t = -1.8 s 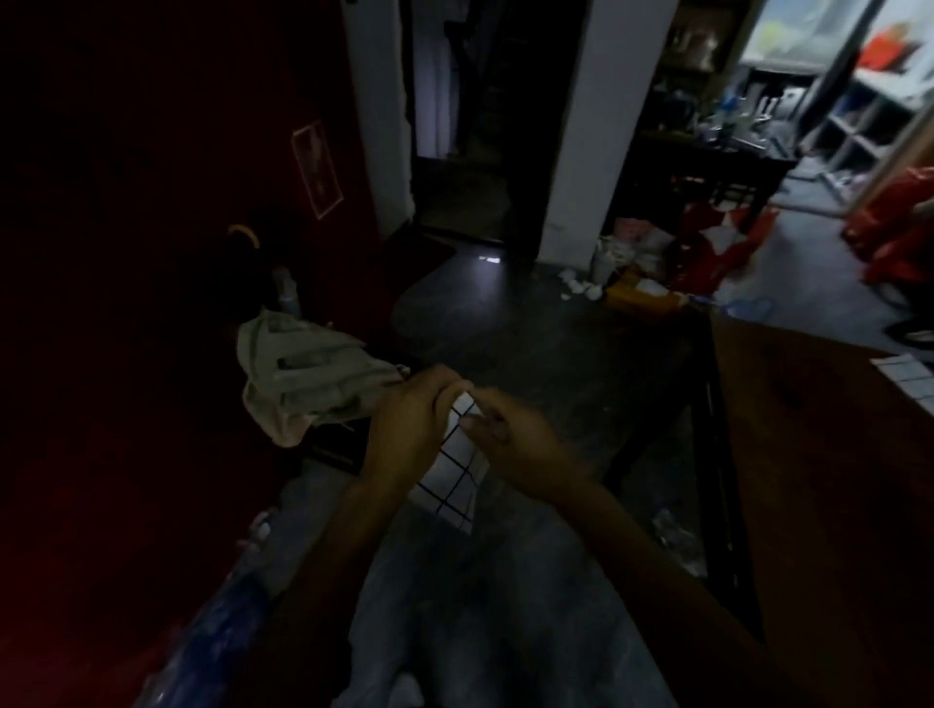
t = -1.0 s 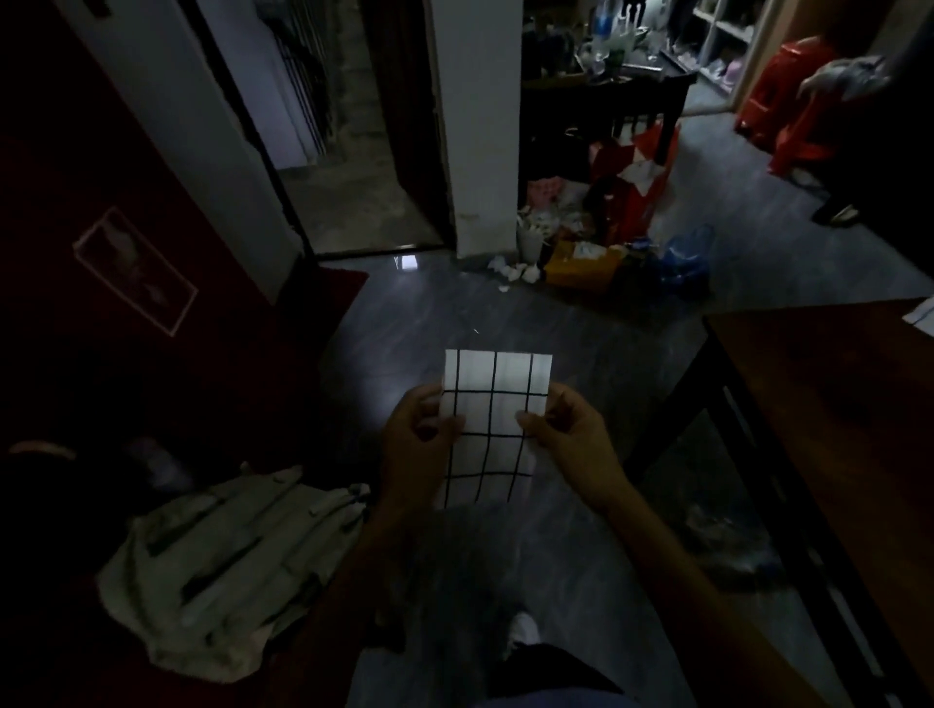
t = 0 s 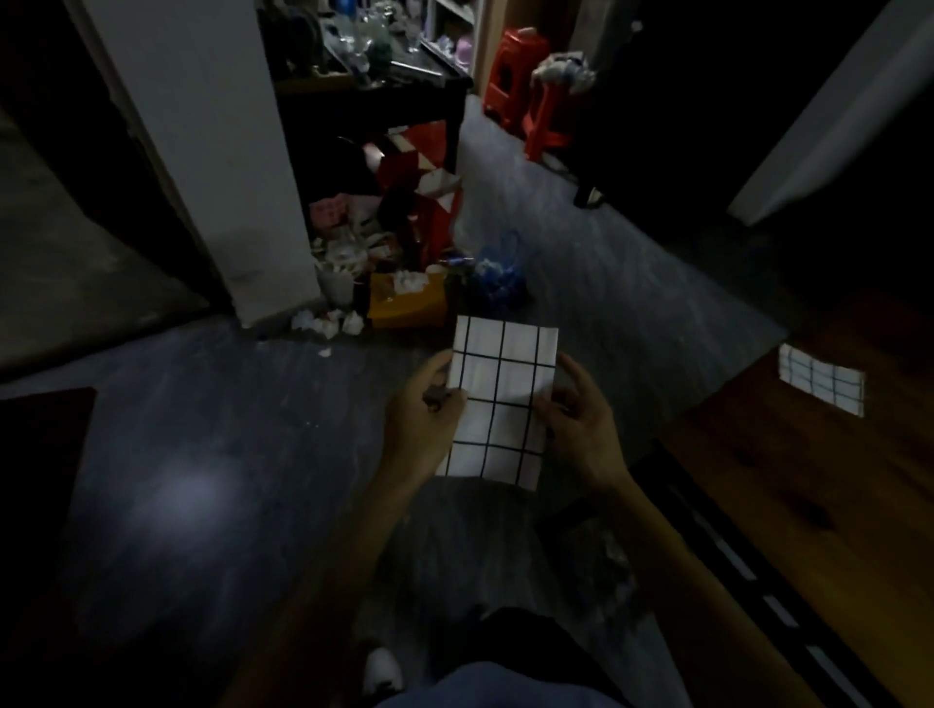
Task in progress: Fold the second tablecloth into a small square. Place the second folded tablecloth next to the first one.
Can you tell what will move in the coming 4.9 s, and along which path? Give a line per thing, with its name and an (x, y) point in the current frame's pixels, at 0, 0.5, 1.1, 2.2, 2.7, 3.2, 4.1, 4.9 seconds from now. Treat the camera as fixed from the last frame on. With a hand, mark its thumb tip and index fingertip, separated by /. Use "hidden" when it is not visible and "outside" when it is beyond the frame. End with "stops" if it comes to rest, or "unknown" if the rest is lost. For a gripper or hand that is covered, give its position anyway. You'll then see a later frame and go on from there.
small folded white grid-pattern tablecloth: (498, 401) (585, 288) (727, 335) (799, 401) stops
left hand: (460, 391)/(453, 349) (570, 256)/(576, 233) (726, 295)/(743, 284) (928, 373)/outside outside outside unknown
right hand: (535, 395)/(557, 345) (626, 276)/(650, 252) (768, 317)/(799, 311) (898, 433)/(931, 456) outside outside unknown

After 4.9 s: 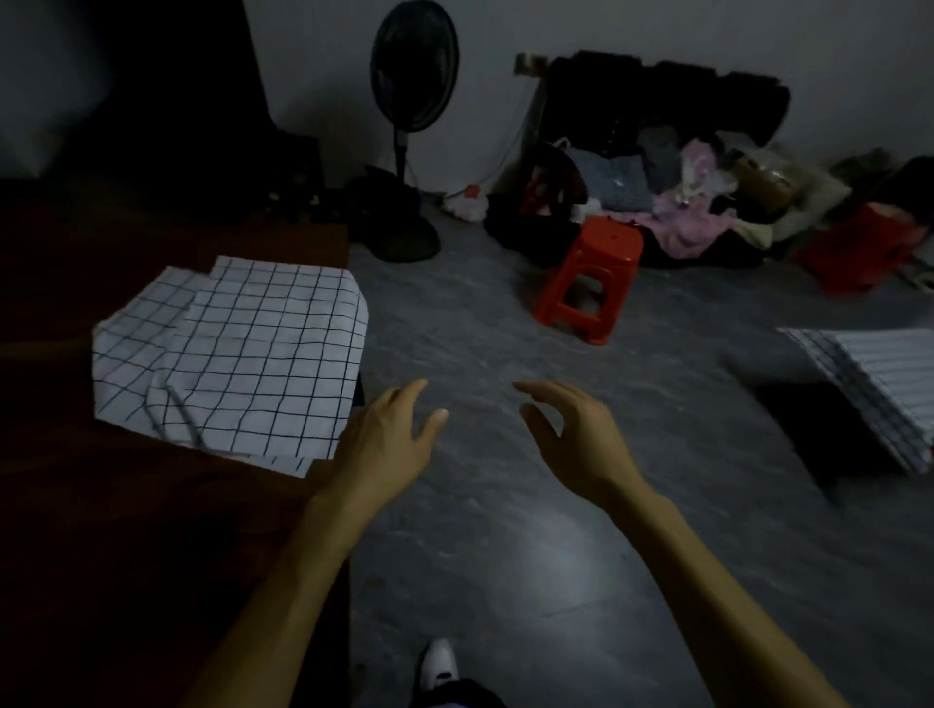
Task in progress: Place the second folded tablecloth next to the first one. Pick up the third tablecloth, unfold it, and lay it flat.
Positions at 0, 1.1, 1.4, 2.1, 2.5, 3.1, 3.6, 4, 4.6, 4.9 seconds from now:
white grid-pattern tablecloth: (266, 362) (266, 362) (278, 343) (281, 352) (254, 336) (168, 288) (61, 274) outside outside (90, 272)
left hand: (444, 406)/(425, 370) (292, 393)/(262, 402) (245, 424)/(230, 436) (198, 396)/(191, 382) (131, 290)/(142, 286) outside outside outside outside (156, 284)/(139, 275)
right hand: (524, 407)/(512, 380) (326, 331)/(303, 334) (271, 374)/(248, 379) (195, 353)/(119, 369) (173, 314)/(120, 340) outside outside outside (59, 64)/(10, 57) (175, 173)/(159, 190)

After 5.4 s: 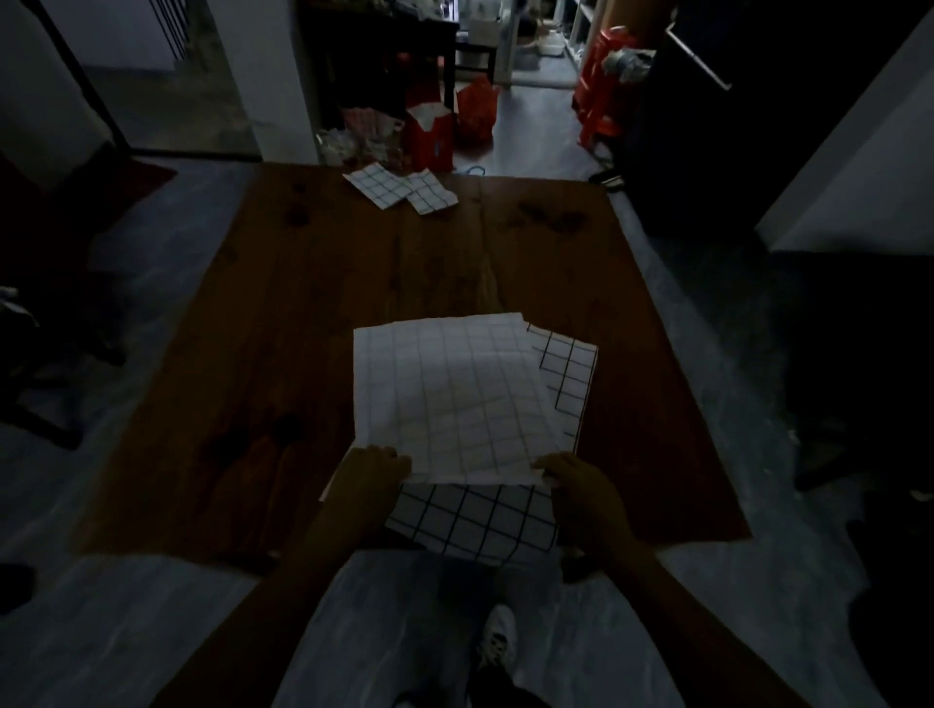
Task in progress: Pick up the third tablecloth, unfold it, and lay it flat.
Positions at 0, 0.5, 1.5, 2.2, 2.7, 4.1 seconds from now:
white grid-pattern tablecloth: (452, 401) (454, 433) (449, 421) (452, 420) stops
left hand: (366, 534)/(385, 501) (377, 419)/(382, 417) (435, 440)/(425, 428) (438, 452)/(422, 425) (441, 442)/(428, 408) (409, 436)/(392, 405)
right hand: (562, 493)/(535, 472) (551, 415)/(537, 396) (462, 432)/(461, 416) (462, 416)/(470, 397) (456, 428)/(461, 404) (499, 436)/(501, 410)

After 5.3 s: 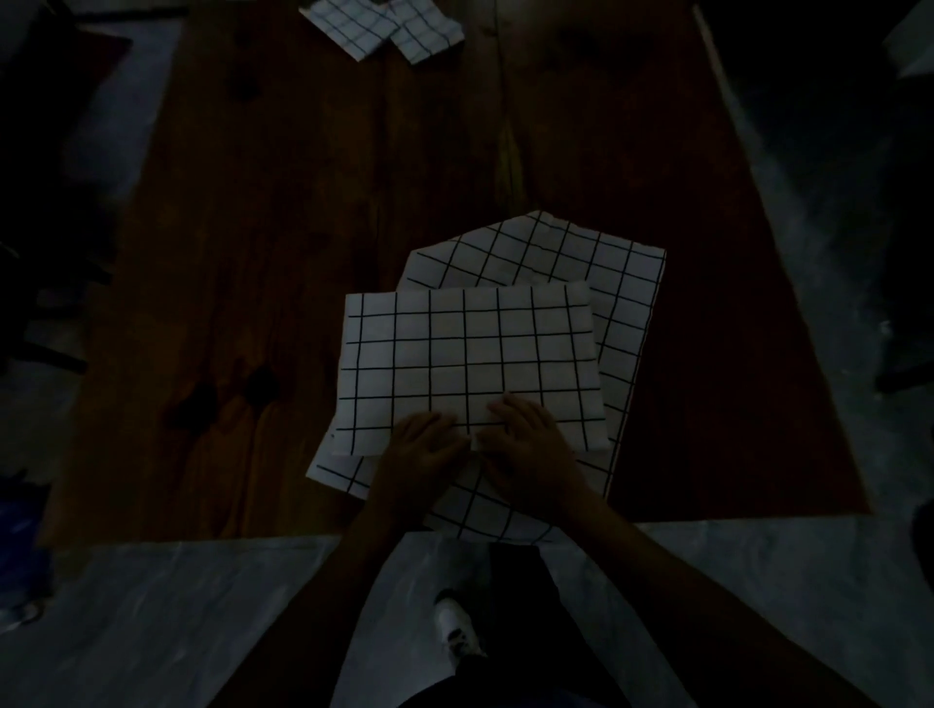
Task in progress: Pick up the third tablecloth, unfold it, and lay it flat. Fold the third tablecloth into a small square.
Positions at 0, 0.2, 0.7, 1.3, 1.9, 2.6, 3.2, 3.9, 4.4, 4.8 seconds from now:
white grid-pattern tablecloth: (468, 368) (472, 370) (456, 371) (423, 367) (425, 338) (449, 245) (417, 321) (455, 235) (478, 249) (466, 248)
left hand: (465, 454)/(463, 436) (466, 449)/(465, 431) (431, 368)/(437, 361) (351, 198)/(373, 202) (346, 213)/(380, 234) (330, 315)/(349, 304) (381, 182)/(387, 206) (256, 42)/(292, 37) (282, 48)/(344, 50) (249, 31)/(321, 87)
right hand: (482, 451)/(484, 438) (477, 451)/(482, 438) (468, 364)/(482, 375) (408, 192)/(459, 249) (391, 160)/(383, 166) outside (339, 69)/(361, 68) (620, 58)/(762, 109) (685, 18)/(763, 118) (676, 40)/(683, 151)

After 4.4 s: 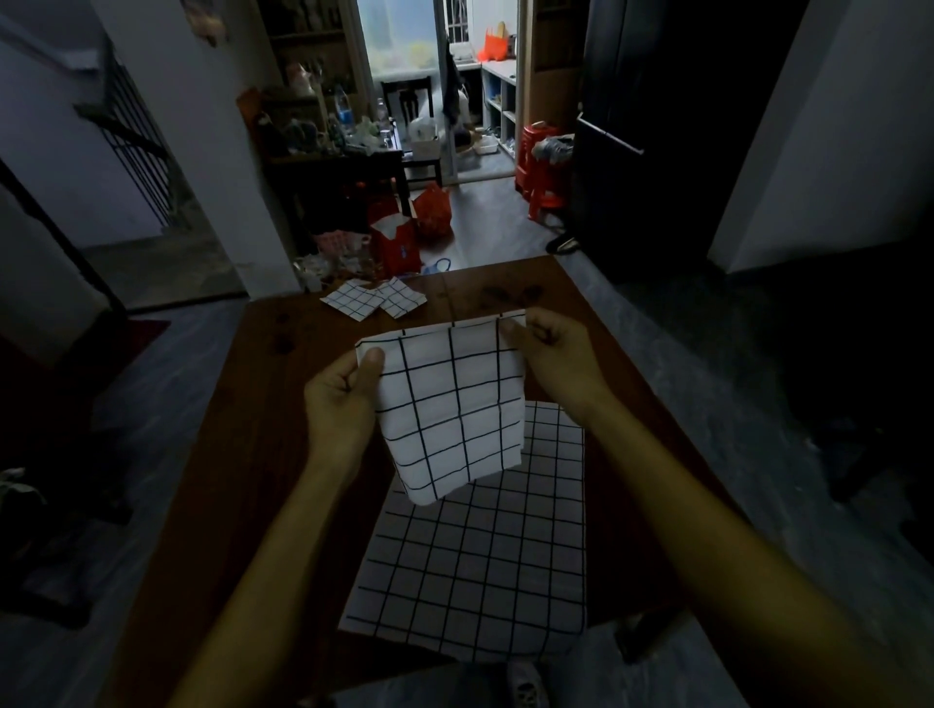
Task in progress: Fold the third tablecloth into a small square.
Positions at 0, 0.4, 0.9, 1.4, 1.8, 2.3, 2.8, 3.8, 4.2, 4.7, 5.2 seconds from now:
white grid-pattern tablecloth: (450, 406) (445, 407) (446, 410) (440, 438) (446, 454) (458, 441) (484, 431) (476, 450) (480, 418) (505, 401) (484, 423)
left hand: (377, 352)/(395, 348) (368, 349)/(390, 361) (370, 355)/(378, 344) (407, 367)/(415, 349) (415, 378)/(422, 364) (422, 387)/(427, 382) (416, 391)/(422, 395) (439, 357)/(444, 371) (419, 369)/(417, 416) (474, 364)/(469, 349) (448, 388)/(433, 404)
right hand: (504, 325)/(535, 350) (504, 330)/(521, 360) (506, 333)/(510, 352) (430, 353)/(429, 358) (438, 350)/(430, 356) (452, 334)/(446, 333) (509, 308)/(503, 306) (466, 346)/(458, 344) (498, 308)/(492, 302) (497, 326)/(489, 322) (509, 377)/(524, 385)

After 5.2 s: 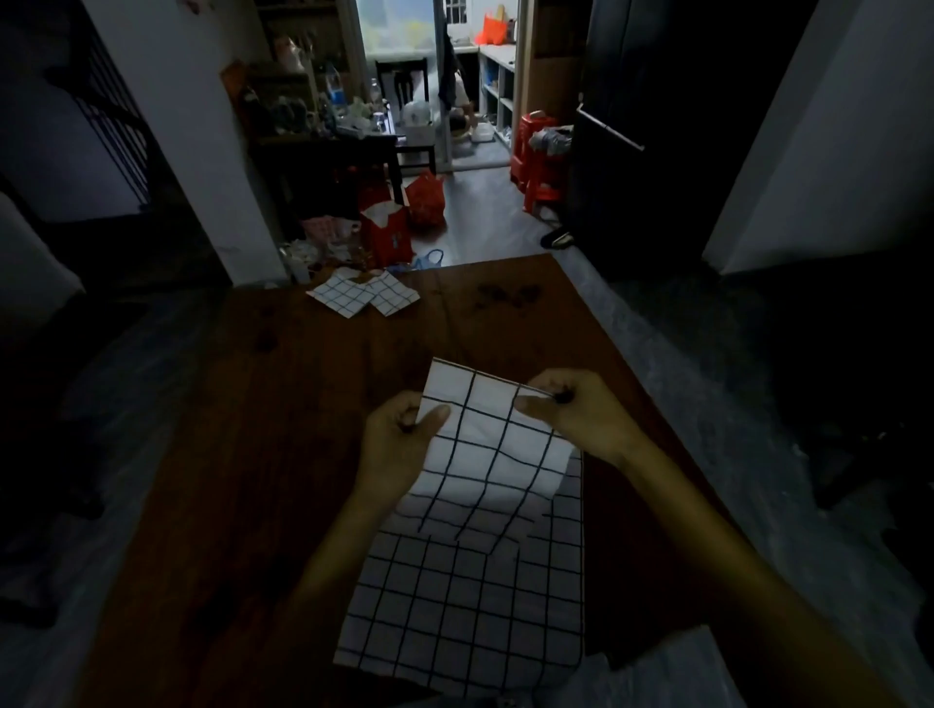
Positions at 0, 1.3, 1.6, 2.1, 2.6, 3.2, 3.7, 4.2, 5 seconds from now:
white grid-pattern tablecloth: (486, 453) (489, 482) (488, 484) (480, 491) (479, 494) (449, 456) (386, 535) (338, 604) (313, 590)
left hand: (447, 411)/(430, 432) (431, 489)/(447, 477) (473, 492)/(461, 460) (468, 484)/(456, 471) (460, 482)/(460, 473) (419, 446)/(416, 441) (334, 504)/(328, 491) (255, 543)/(241, 528) (200, 474)/(217, 480)
right hand: (515, 402)/(531, 412) (520, 495)/(514, 488) (506, 474)/(498, 450) (482, 484)/(487, 459) (490, 484)/(479, 462) (469, 436)/(465, 432) (423, 473)/(423, 503) (404, 500)/(381, 523) (378, 530)/(390, 531)

